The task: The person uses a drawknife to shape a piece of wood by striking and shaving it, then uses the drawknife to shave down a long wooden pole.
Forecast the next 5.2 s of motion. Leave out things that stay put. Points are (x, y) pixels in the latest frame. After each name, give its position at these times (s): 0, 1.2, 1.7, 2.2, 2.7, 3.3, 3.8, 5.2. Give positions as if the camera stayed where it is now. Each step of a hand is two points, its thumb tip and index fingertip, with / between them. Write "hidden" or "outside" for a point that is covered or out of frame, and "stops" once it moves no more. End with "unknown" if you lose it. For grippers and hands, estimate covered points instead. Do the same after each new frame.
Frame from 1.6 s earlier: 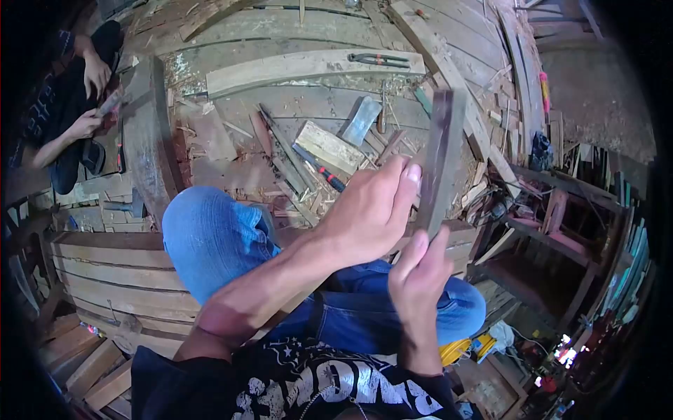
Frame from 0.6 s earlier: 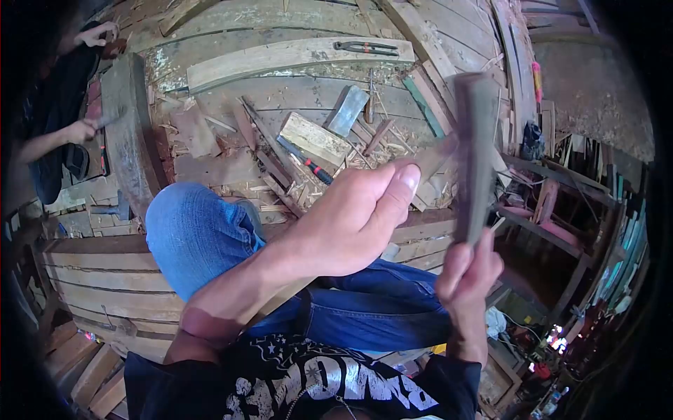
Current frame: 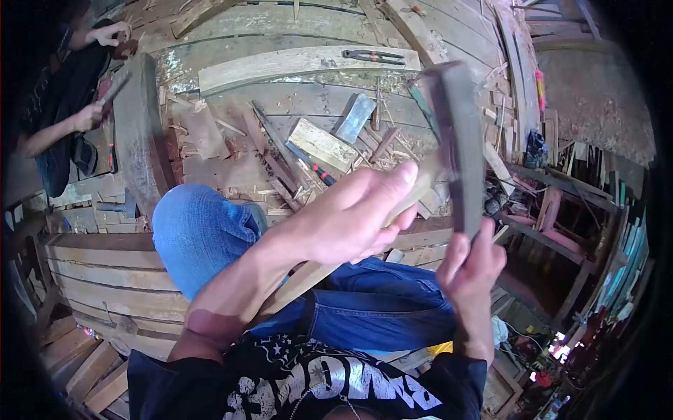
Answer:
dark flat drawknife (shaving tool): (464, 157) (424, 165) (422, 173) (466, 147) (415, 175) (419, 167) (456, 137) (487, 153)
long light wooden pole with tapered tip: (321, 268) (331, 263) (335, 263) (339, 263) (331, 270) (323, 280) (332, 276) (318, 283)
left hand: (406, 159)/(398, 223) (403, 154)/(402, 217) (409, 151)/(409, 216) (407, 154)/(406, 217) (402, 146)/(407, 214) (397, 160)/(396, 228) (403, 156)/(401, 219) (412, 167)/(414, 199)
right hand: (448, 229)/(462, 216) (441, 233)/(457, 227) (435, 241)/(453, 228) (450, 224)/(465, 217) (428, 246)/(447, 233) (430, 242)/(447, 230) (449, 218)/(465, 213) (477, 218)/(469, 206)

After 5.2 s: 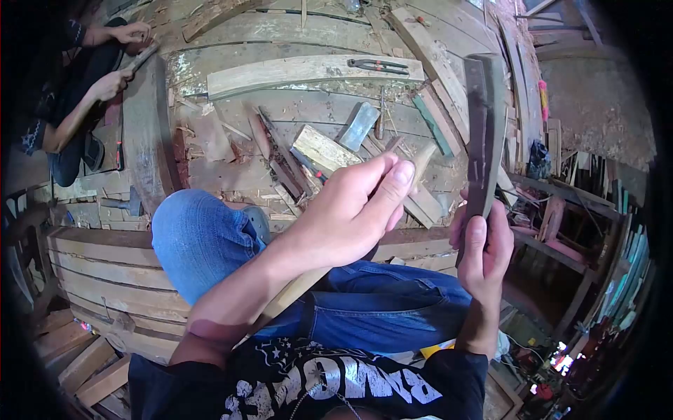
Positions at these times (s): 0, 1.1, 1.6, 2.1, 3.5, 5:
dark flat drawknife (shaving tool): (483, 152) (504, 109) (563, 109) hidden (540, 244) (562, 214)
long light wooden pole with tapered tip: (313, 275) (309, 292) (319, 295) hidden (355, 117) (312, 162)
left hand: (406, 162)/(410, 196) (437, 212)/(416, 223) (456, 252)/(431, 232) unknown
right hand: (474, 216)/(466, 205) (454, 166)/(451, 184) (527, 121)/(513, 128) unknown

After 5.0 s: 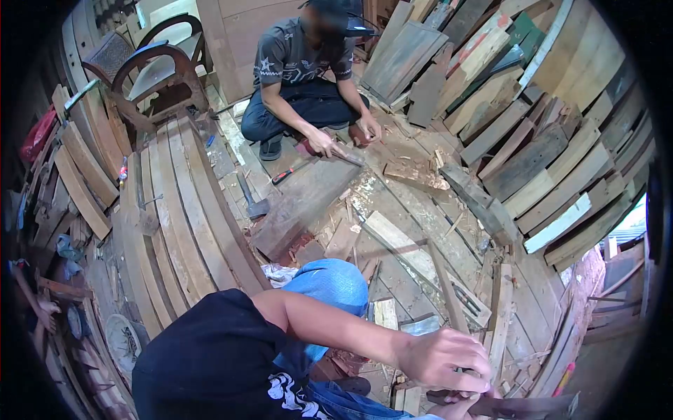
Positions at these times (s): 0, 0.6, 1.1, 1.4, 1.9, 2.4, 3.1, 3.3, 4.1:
dark flat drawknife (shaving tool): (510, 405) (512, 384) (509, 377) (501, 377) (514, 400) (536, 402) (487, 341) (477, 330) (501, 330)
long light wooden pole with tapered tip: (454, 307) (456, 297) (468, 279) (490, 301) (528, 355) (520, 368) (389, 342) (386, 338) (384, 343)
left hand: (466, 389)/(485, 382) (473, 381)/(490, 374) (497, 357)/(506, 345) (495, 338)/(515, 308) (521, 367)/(556, 337) (522, 379)/(540, 360) (467, 344)/(476, 329) (470, 337)/(478, 324) (455, 347)/(459, 340)
right hand: (477, 386)/(482, 388) (478, 368)/(481, 367) (478, 359)/(481, 356) (472, 362)/(475, 360) (481, 380)/(477, 383) (513, 419)/(505, 407) (470, 373)/(500, 352) (463, 368)/(488, 342) (476, 363)/(501, 340)

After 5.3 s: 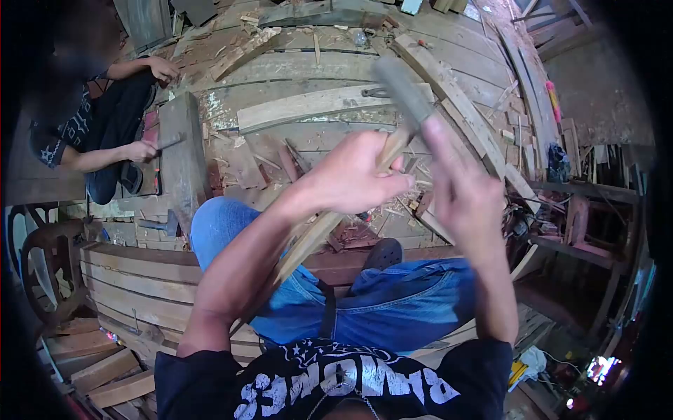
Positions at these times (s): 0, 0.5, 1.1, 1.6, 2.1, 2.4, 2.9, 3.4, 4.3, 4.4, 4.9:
dark flat drawknife (shaving tool): (414, 108) (442, 125) (389, 139) (436, 116) (413, 116) (382, 140) (443, 109) (400, 119) (381, 132) (413, 107) (398, 116)
long light wooden pole with tapered tip: (319, 230) (320, 227) (307, 245) (314, 244) (312, 239) (313, 237) (316, 241) (314, 227) (315, 227) (317, 232) (312, 241)
left hand: (412, 187)/(390, 176) (420, 177)/(389, 183) (391, 171)/(379, 166) (389, 188)/(378, 185) (383, 184)/(377, 177) (388, 181)/(382, 176) (387, 187)/(380, 184) (387, 179)/(377, 175) (391, 176)/(385, 169) (387, 186)/(381, 178) (380, 176)/(371, 170)
right hand: (432, 174)/(430, 129) (447, 172)/(458, 124) (419, 187)/(407, 147) (437, 169)/(444, 119) (420, 182)/(413, 139) (415, 186)/(409, 144) (443, 156)/(450, 109) (416, 181)/(409, 138) (420, 171)/(416, 127) (419, 172)/(416, 126) (411, 183)/(405, 138)

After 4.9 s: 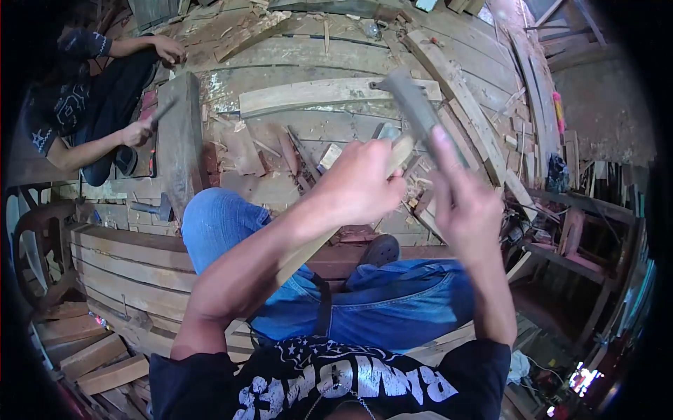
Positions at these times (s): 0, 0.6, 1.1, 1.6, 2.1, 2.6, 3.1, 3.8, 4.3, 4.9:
dark flat drawknife (shaving tool): (422, 118) (432, 117) (428, 131) (408, 143) (435, 123) (402, 139) (435, 126) (409, 137) (435, 128) (428, 129)
long light wooden pole with tapered tip: (319, 241) (296, 268) (316, 242) (312, 251) (310, 259) (300, 265) (298, 269) (305, 266) (291, 282) (404, 150)
left hand: (395, 179)/(385, 171) (385, 170)/(373, 155) (401, 175)/(389, 156) (406, 168)/(394, 159) (397, 168)/(386, 156) (390, 173)/(383, 157) (396, 170)/(388, 151) (401, 175)/(397, 149) (392, 178)/(389, 151) (385, 178)/(381, 149)
right hand: (426, 188)/(429, 143) (432, 177)/(437, 130) (437, 176)/(443, 130) (433, 185)/(438, 141) (432, 176)/(436, 132) (426, 184)/(426, 140) (431, 179)/(436, 134) (435, 179)/(437, 133) (436, 179)/(438, 134) (435, 185)/(432, 139)

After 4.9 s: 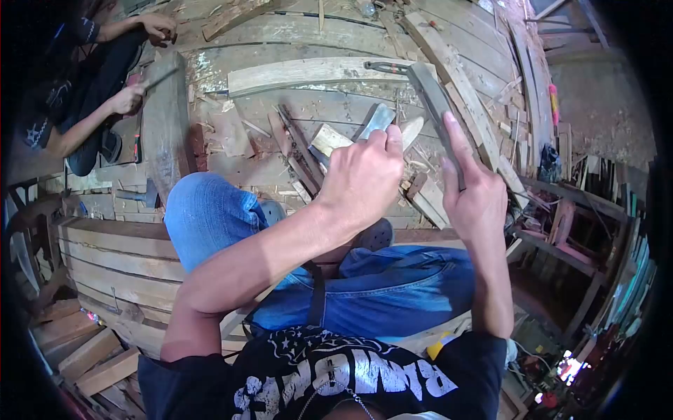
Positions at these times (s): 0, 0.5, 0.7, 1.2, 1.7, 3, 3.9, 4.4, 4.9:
dark flat drawknife (shaving tool): (437, 112) (411, 126) (412, 124) (442, 114) (419, 125) (480, 112) (452, 117) (482, 111) (461, 114)
long light wooden pole with tapered tip: (410, 132) (239, 317) (238, 320) (414, 134) (402, 150) (339, 221) (341, 219) (352, 218) (352, 210)
left hand: (388, 161)/(386, 130) (393, 164)/(392, 136) (389, 163)/(388, 136) (391, 160)/(390, 139) (409, 158)/(406, 132) (433, 162)/(432, 167) (435, 141)/(430, 174) (431, 136)/(433, 175) (434, 118)/(428, 175)
right hand: (442, 171)/(442, 123) (437, 174)/(441, 123) (437, 173)/(440, 124) (440, 170)/(448, 120) (443, 168)/(451, 119) (469, 167)/(490, 121) (475, 175)/(482, 129) (460, 185)/(470, 138) (474, 171)/(493, 124)

